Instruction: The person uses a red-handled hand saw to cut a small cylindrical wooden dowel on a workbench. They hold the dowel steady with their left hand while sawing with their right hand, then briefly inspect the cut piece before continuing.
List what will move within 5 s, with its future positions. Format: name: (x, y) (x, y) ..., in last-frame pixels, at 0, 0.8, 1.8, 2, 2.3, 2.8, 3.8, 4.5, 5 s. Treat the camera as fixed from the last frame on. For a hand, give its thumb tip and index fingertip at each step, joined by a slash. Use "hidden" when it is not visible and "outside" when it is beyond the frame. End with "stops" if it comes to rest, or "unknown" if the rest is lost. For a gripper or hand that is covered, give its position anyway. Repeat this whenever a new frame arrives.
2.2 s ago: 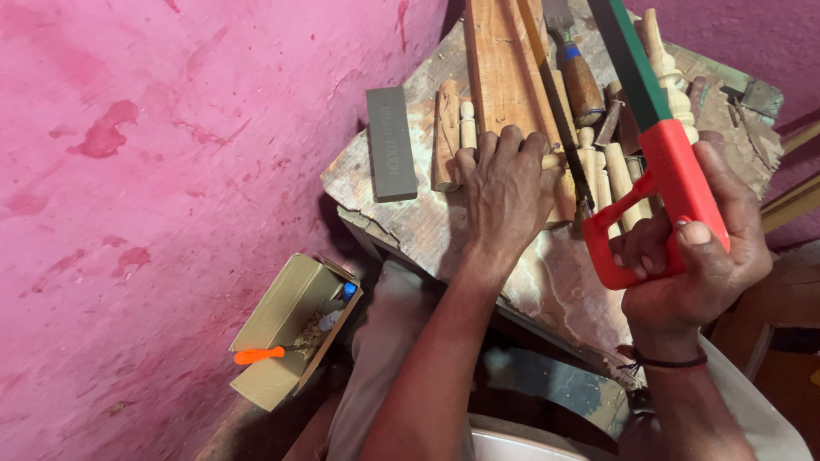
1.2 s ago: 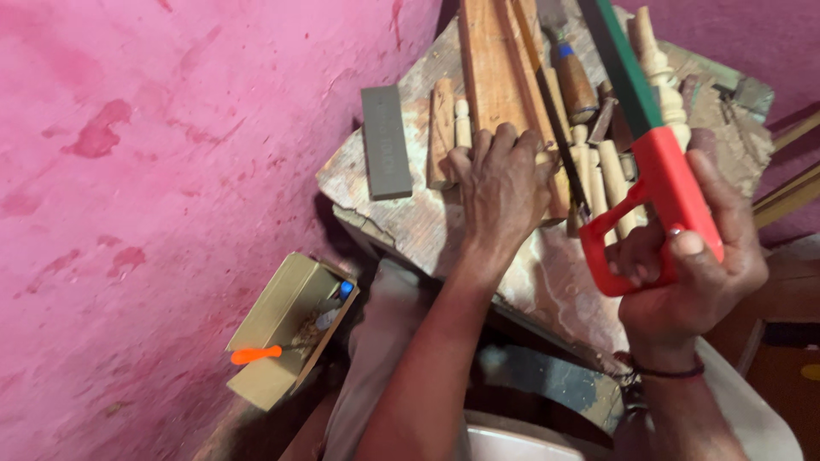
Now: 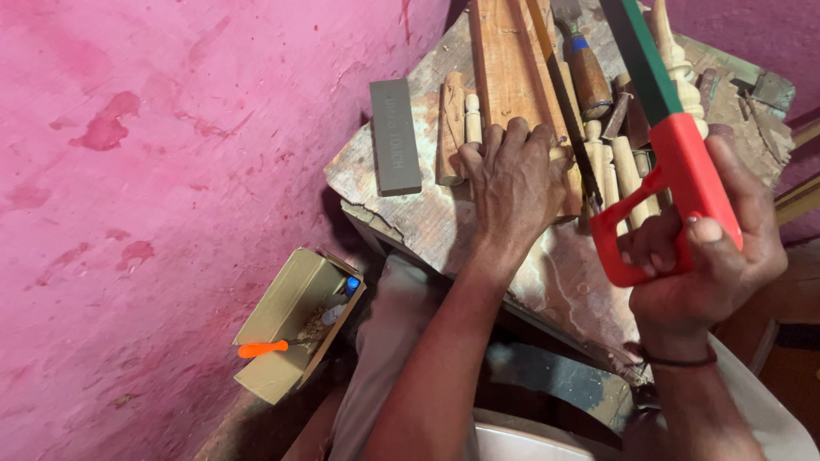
right hand: (708, 219)/(718, 145) (706, 235)/(718, 158) (716, 226)/(722, 150) (709, 201)/(716, 130) (716, 226)/(719, 150) (713, 221)/(717, 148) (708, 232)/(720, 151) stops

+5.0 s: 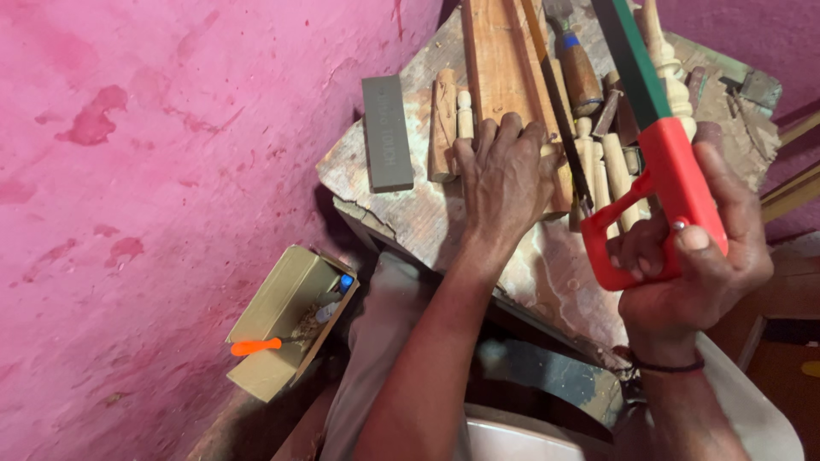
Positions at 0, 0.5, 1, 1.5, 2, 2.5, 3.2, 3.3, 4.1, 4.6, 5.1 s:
right hand: (697, 223)/(703, 151) (703, 226)/(707, 153) (697, 223)/(707, 148) (692, 216)/(707, 144) (694, 212)/(705, 139) (693, 215)/(706, 143) (697, 229)/(707, 151) (700, 224)/(701, 147) (689, 215)/(700, 144) (691, 212)/(703, 138) (690, 211)/(705, 135)

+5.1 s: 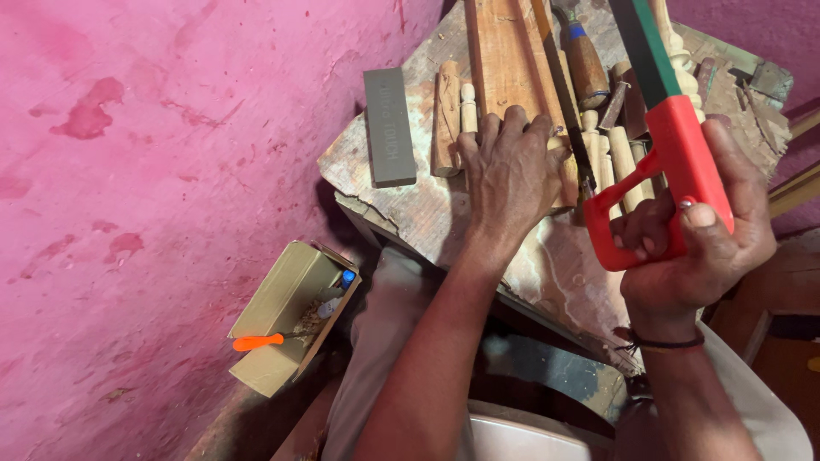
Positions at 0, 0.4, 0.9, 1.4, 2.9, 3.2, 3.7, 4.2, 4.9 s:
right hand: (699, 206)/(714, 128) (704, 206)/(716, 127) (704, 209)/(714, 132) (706, 211)/(714, 134) (713, 217)/(714, 141) (708, 209)/(713, 134) (713, 208)/(682, 143) (720, 214)/(711, 136) (711, 209)/(718, 135)

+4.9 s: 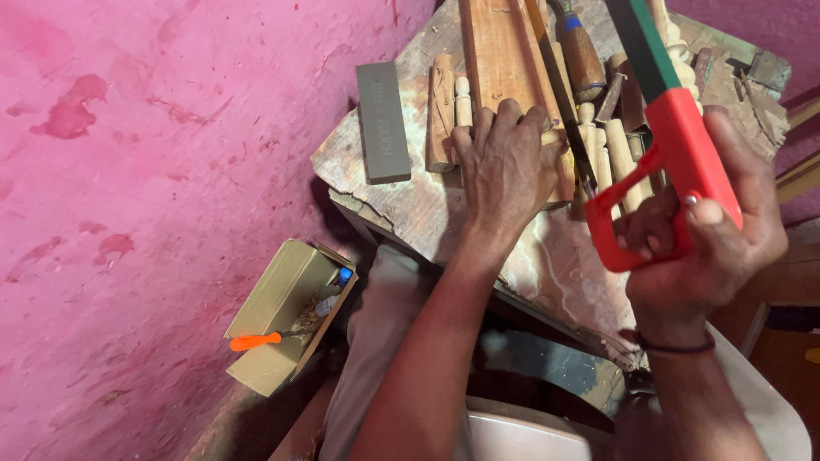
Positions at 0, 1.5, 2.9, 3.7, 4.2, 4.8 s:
red-handled hacksaw with green frame: (669, 97) (668, 99) (753, 111) (750, 130) (745, 130) (740, 130)
small cylindrical wooden dowel: (550, 138) (551, 138) (554, 134) (553, 125) (562, 105) (588, 115)
left hand: (558, 150)/(541, 115) (556, 153)/(539, 114) (566, 146)/(542, 126) (576, 131)/(535, 117) (578, 109)/(548, 116) (599, 117)/(580, 126)
right hand: (709, 201)/(716, 126) (705, 212)/(718, 139) (819, 212)/(770, 153) (816, 203)/(761, 194) (809, 200)/(753, 179) (802, 197)/(741, 165)

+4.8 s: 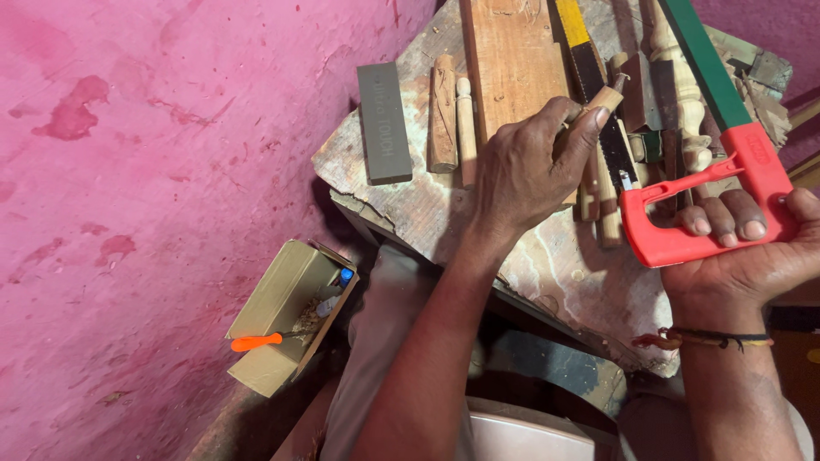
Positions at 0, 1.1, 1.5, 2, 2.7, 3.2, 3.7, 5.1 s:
small cylindrical wooden dowel: (589, 115) (606, 138) (603, 138) (610, 139) (605, 148) (605, 142) (607, 147) (585, 132)
left hand: (601, 118)/(581, 127) (612, 129)/(609, 132) (599, 136)/(605, 138) (616, 153)/(607, 133) (604, 134)/(601, 130) (609, 152)/(607, 129) (624, 165)/(618, 134) (583, 135)/(602, 126)
right hand: (804, 197)/(743, 166) (794, 197)/(752, 206) (796, 197)/(754, 197) (797, 197)/(752, 189) (797, 194)/(752, 188) (790, 193)/(739, 183) (789, 191)/(742, 180) (793, 190)/(745, 179)

